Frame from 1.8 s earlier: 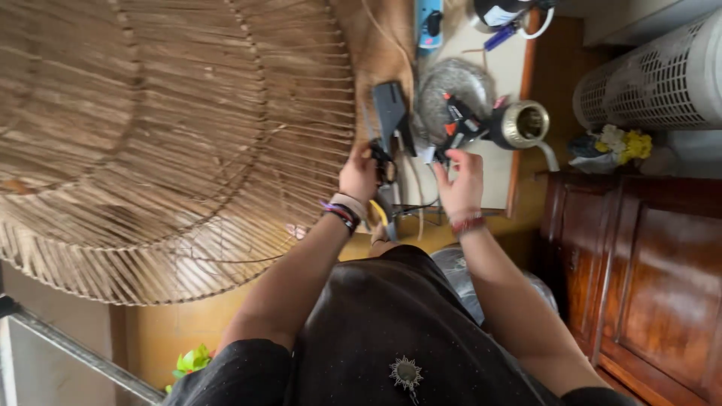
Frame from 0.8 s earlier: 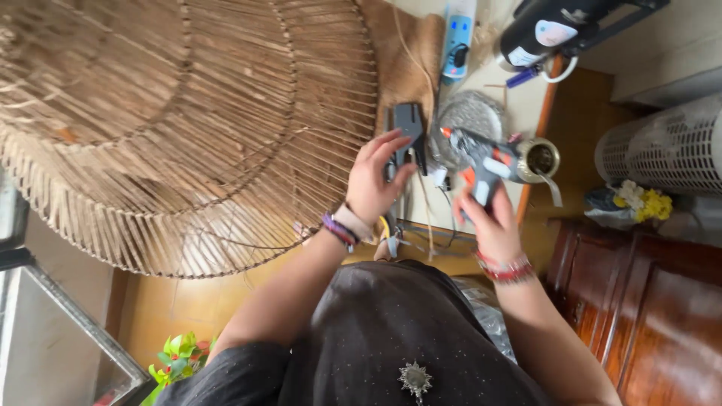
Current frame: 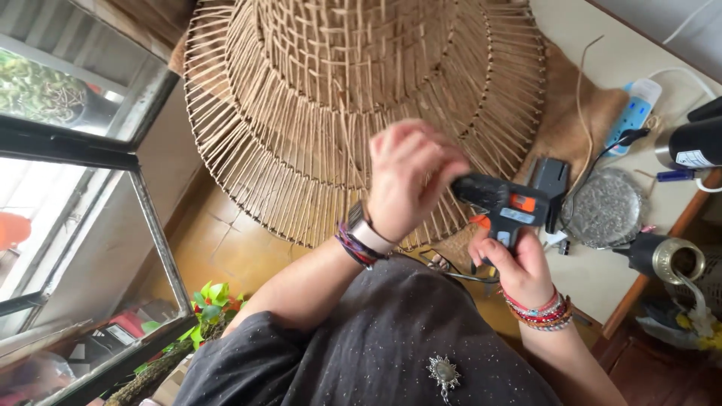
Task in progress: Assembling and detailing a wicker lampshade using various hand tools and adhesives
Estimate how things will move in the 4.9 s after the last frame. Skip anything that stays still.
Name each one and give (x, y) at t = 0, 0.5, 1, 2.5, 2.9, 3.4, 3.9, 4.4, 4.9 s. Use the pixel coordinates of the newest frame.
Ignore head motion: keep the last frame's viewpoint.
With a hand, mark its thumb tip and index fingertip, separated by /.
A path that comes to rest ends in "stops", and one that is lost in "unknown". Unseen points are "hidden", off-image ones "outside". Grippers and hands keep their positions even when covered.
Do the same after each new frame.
black hot glue gun with orange tip: (505, 205) (514, 200) (457, 165) (395, 117) stops
left hand: (473, 168)/(462, 163) (363, 177)/(369, 200) (348, 122)/(313, 101) (300, 108)/(310, 86) stops
right hand: (483, 240)/(479, 249) (507, 240)/(494, 226) (450, 208)/(440, 189) (378, 145)/(379, 144) (376, 143)/(381, 146) (376, 145)/(381, 148) (371, 145)/(379, 150) (373, 143)/(380, 147) (378, 146)/(382, 148)

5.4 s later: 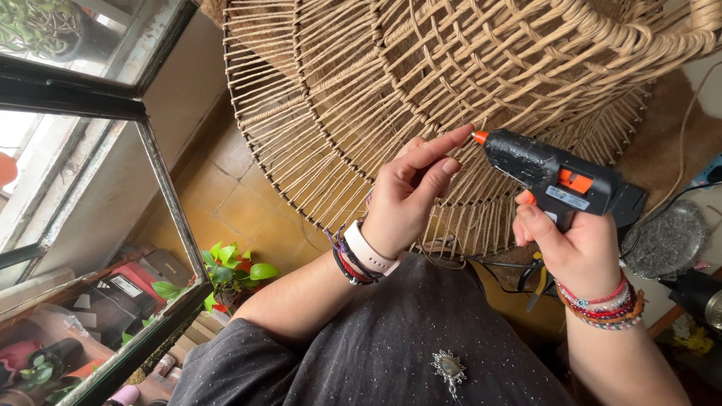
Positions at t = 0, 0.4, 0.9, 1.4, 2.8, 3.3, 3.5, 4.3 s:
black hot glue gun with orange tip: (548, 175) (545, 190) (587, 199) (657, 272) (649, 256) stops
long tan wicker strand: (459, 171) (454, 154) hidden hidden (487, 169) (485, 165) (480, 166) (487, 171)
left hand: (454, 162)/(464, 127) (455, 165)/(453, 111) (464, 171)/(446, 137) (606, 326)/(623, 294) (469, 161)/(472, 153) (504, 141)/(494, 142) (497, 141)/(485, 145) (457, 161)/(459, 182)
right hand: (525, 206)/(522, 202) (522, 221)/(518, 211) (554, 232)/(547, 207) (635, 300)/(658, 292) (495, 176)/(469, 184) (489, 180)/(471, 194) (474, 184)/(473, 191) (494, 190)/(483, 206)

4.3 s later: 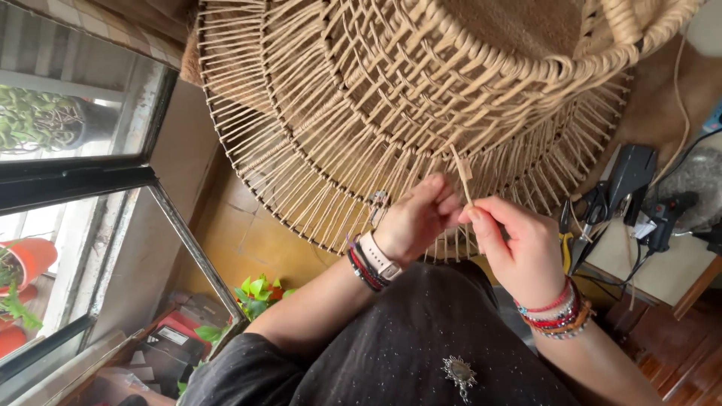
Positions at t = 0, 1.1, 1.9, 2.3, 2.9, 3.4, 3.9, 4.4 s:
long tan wicker strand: (466, 186) (463, 185) (471, 183) (468, 186) (468, 188) (469, 187) (472, 182) (497, 226)
left hand: (438, 178)/(444, 198) (457, 174)/(475, 160) (479, 160)/(479, 156) (450, 157)/(484, 201) (458, 148)/(486, 176) (464, 153)/(485, 191) (486, 183)/(498, 218) (467, 160)/(483, 189)
right hand: (473, 209)/(467, 223) (470, 207)/(461, 224) (479, 198)/(472, 211) (476, 203)/(473, 213) (478, 205)/(473, 211) (480, 207)/(474, 212) (488, 215)/(483, 213) (513, 252)/(508, 248)

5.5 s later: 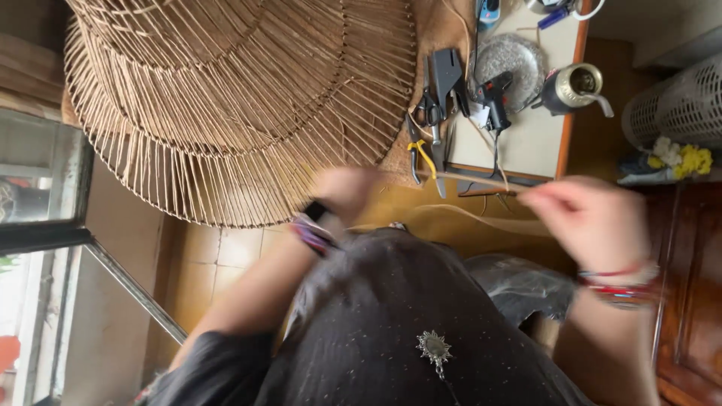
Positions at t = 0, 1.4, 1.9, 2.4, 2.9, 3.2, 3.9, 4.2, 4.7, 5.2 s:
long tan wicker strand: (463, 178) (279, 209) (249, 194) (238, 196) (204, 222) (220, 206) (245, 213) (267, 216) (338, 179) (384, 131)
left hand: (361, 188)/(374, 185) (181, 241)/(198, 233) (163, 219)/(169, 215) (151, 223)/(158, 192) (160, 235)/(160, 225) (149, 220)/(155, 223) (210, 226)/(230, 206) (239, 233)/(251, 215) (330, 201)/(328, 194) (368, 148)/(375, 151)
right hand: (528, 198)/(530, 196) (331, 229)/(339, 227) (339, 212)/(347, 211) (310, 221)/(318, 221) (248, 244)/(252, 238) (284, 218)/(289, 218) (259, 223)/(264, 216) (264, 223)/(265, 218) (349, 189)/(350, 186) (413, 175)/(430, 141)

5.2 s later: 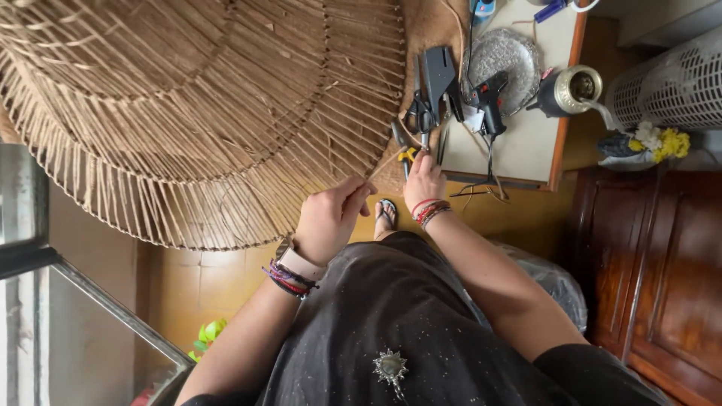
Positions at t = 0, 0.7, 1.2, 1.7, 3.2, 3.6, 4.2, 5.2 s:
yellow and black needle-nose pliers: (407, 152) (363, 149) (254, 114) (252, 103) (191, 162) (169, 160) (160, 143) (185, 152)
long tan wicker strand: (381, 169) (240, 167) (123, 102) (128, 89) (153, 130) (28, 107) (28, 103) (57, 101)
left hand: (364, 190)/(372, 192) (237, 191)/(244, 186) (131, 128)/(132, 124) (126, 105)/(130, 100) outside (22, 105)/(31, 110) (33, 98)/(24, 103) (98, 128)/(104, 132)
right hand: (406, 187)/(423, 153) (380, 180)/(353, 177) (275, 147)/(249, 138) (274, 130)/(258, 120) (193, 161)/(190, 145) (172, 192)/(158, 176) (175, 174)/(161, 171) (206, 183)/(188, 175)

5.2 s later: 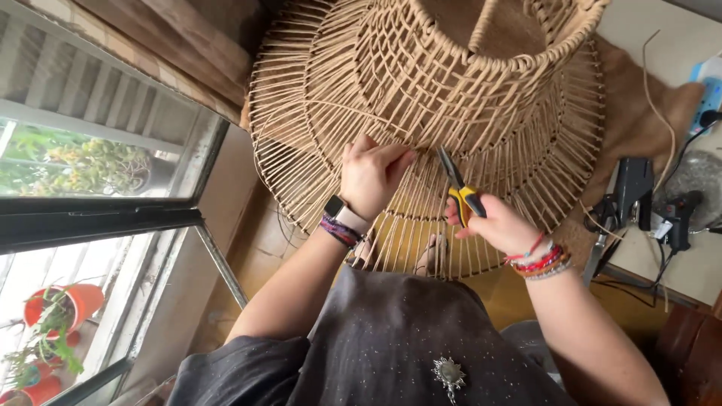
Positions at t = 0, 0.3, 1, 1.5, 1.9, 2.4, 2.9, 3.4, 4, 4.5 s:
yellow and black needle-nose pliers: (460, 192) (460, 174) (494, 183) (502, 166) (610, 198) (415, 110) (433, 85) (428, 93) (431, 82) (426, 89)
long tan wicker strand: (389, 126) (416, 148) (451, 153) (349, 106) (562, 156) (488, 157) (526, 152) (485, 156) (505, 143) (551, 162)
left hand: (412, 156)/(405, 158) (414, 153)/(401, 152) (451, 157)/(440, 162) (517, 122)/(506, 55) (502, 145)/(499, 95) (413, 119)/(436, 69) (419, 103)/(474, 43) (427, 97)/(472, 47) (419, 101)/(474, 48) (413, 98)/(469, 51)
right hand: (474, 225)/(449, 211) (472, 204)/(469, 187) (511, 213)/(486, 193) (530, 181)/(524, 170) (587, 214)/(597, 192) (491, 159)/(512, 145) (556, 168)/(559, 163) (513, 162)/(504, 167) (539, 161)/(532, 162) (598, 176)/(598, 178)

